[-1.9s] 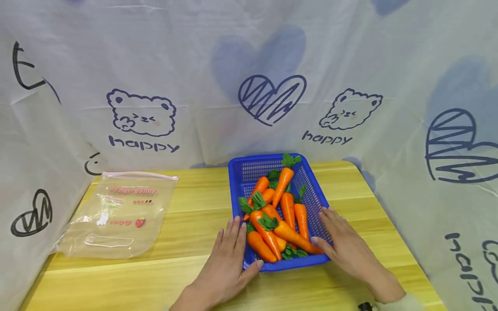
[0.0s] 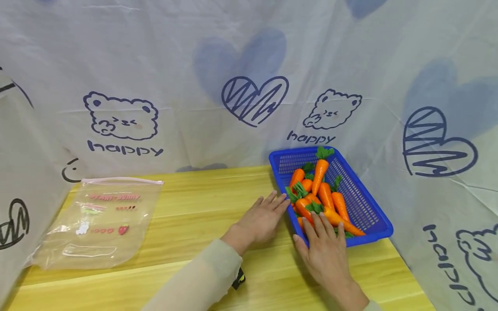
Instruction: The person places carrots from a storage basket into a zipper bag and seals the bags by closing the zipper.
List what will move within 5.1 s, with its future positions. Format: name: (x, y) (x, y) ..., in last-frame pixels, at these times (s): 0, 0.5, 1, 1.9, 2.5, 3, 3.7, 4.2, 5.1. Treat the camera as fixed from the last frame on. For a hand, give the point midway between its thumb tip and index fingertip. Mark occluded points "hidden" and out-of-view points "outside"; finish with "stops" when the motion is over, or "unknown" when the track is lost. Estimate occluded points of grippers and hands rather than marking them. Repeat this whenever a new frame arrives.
blue plastic basket: (329, 196) (340, 187) stops
clear zipper bag: (102, 222) (102, 222) (102, 222) (100, 219) (119, 218) (154, 223) (209, 240) (212, 241) (190, 245)
left hand: (280, 209) (268, 209) (230, 207) (140, 215) (160, 223) (183, 233) (210, 255) (202, 250) (203, 243)
right hand: (295, 223) (304, 215) (312, 209) (305, 204) (303, 203) (299, 203) (282, 208) (240, 234) (250, 229)

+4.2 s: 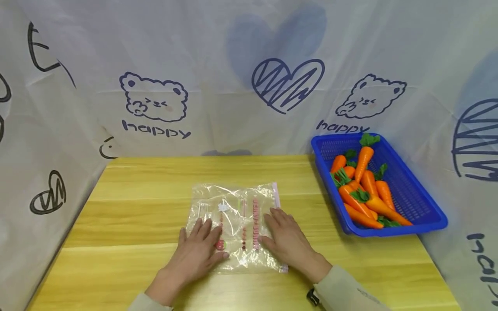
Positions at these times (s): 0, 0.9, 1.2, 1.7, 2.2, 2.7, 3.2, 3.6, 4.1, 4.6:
clear zipper bag: (236, 227) (214, 229) (215, 230) (214, 228) (243, 202) (253, 203) (247, 204) (236, 220) (239, 222) (240, 224)
left hand: (224, 235) (225, 228) (257, 222) (256, 218) (245, 183) (222, 185) (216, 193) (208, 193) (218, 192) (212, 204)
right hand: (262, 223) (272, 220) (277, 220) (277, 220) (273, 196) (279, 187) (272, 187) (275, 192) (272, 187) (280, 185)

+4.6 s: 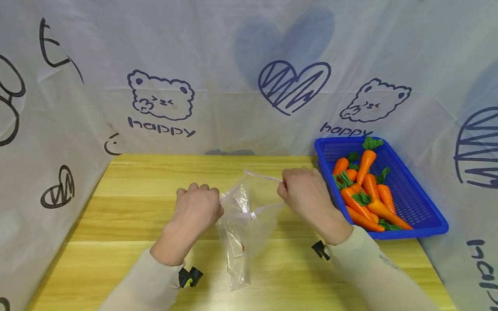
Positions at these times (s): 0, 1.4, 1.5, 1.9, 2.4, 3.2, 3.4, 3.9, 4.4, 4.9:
orange carrot with green leaves: (387, 214) (387, 214) (387, 214) (387, 214) (387, 214) (387, 214) (387, 214) (387, 214) (387, 214) (378, 207)
left hand: (216, 203) (232, 192) (228, 194) (223, 198) (223, 197) (225, 199) (225, 200) (221, 200) stops
right hand: (284, 187) (283, 189) (285, 189) (286, 192) (286, 193) (287, 189) (288, 187) (316, 184) (369, 202) (370, 207)

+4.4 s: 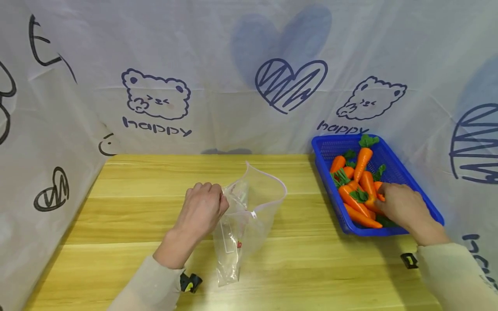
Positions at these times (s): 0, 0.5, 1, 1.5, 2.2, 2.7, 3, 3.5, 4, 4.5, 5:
orange carrot with green leaves: (375, 206) (376, 204) (361, 190) (361, 187) (361, 180) (356, 176) (346, 175) (323, 173) (295, 183) (283, 199) (267, 203)
left hand: (218, 199) (216, 200) (217, 201) (219, 200) (220, 199) (220, 199) (221, 199) (224, 198) (233, 196) (248, 197) (256, 196)
right hand: (367, 199) (367, 204) (351, 186) (351, 188) (353, 182) (347, 182) (340, 179) (320, 177) (293, 185) (276, 197) (266, 195)

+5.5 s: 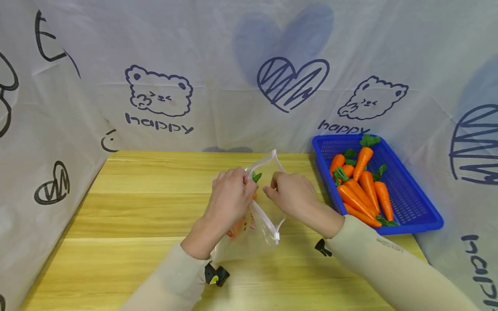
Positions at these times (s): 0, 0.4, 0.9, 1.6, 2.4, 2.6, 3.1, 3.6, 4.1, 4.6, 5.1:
clear zipper bag: (247, 216) (248, 211) (264, 197) (260, 206) stops
orange carrot with green leaves: (240, 218) (245, 207) (268, 201) (260, 218) stops
orange carrot with green leaves: (354, 200) (354, 200) (354, 200) (354, 200) (354, 200) (354, 200) (354, 200) (354, 200) (350, 193) (356, 189) (356, 187)
left hand: (247, 185) (236, 179) (226, 184) (223, 192) stops
right hand: (268, 188) (293, 185) (294, 174) (288, 176) (294, 178) (293, 176) (332, 169) (358, 185) (344, 198) (350, 193) (349, 190)

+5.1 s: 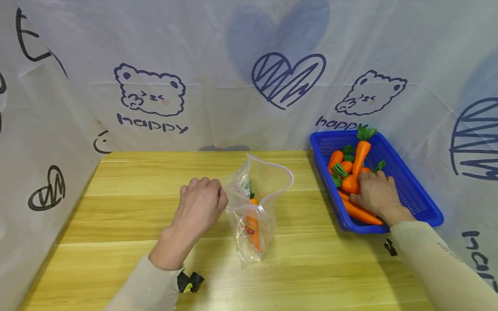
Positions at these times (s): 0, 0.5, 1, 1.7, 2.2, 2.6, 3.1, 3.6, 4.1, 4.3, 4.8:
clear zipper bag: (255, 210) (256, 210) (256, 209) (256, 210) (255, 212) (258, 214) (245, 220) (257, 216) (240, 217) (238, 218) (256, 201)
orange carrot with green leaves: (254, 222) (254, 222) (254, 222) (254, 222) (254, 222) (254, 222) (254, 222) (254, 222) (254, 222) (220, 247) (273, 232)
orange carrot with green leaves: (356, 187) (359, 183) (357, 175) (331, 169) (297, 176) (290, 192) (266, 195) (253, 214) (236, 222) (230, 225) (268, 206)
left hand: (219, 195) (218, 194) (219, 194) (220, 193) (224, 191) (232, 191) (246, 194) (241, 192) (221, 193) (223, 191) (216, 193)
right hand: (348, 188) (352, 184) (348, 177) (323, 169) (294, 179) (277, 189) (258, 186) (257, 194) (275, 181) (277, 194) (289, 182)

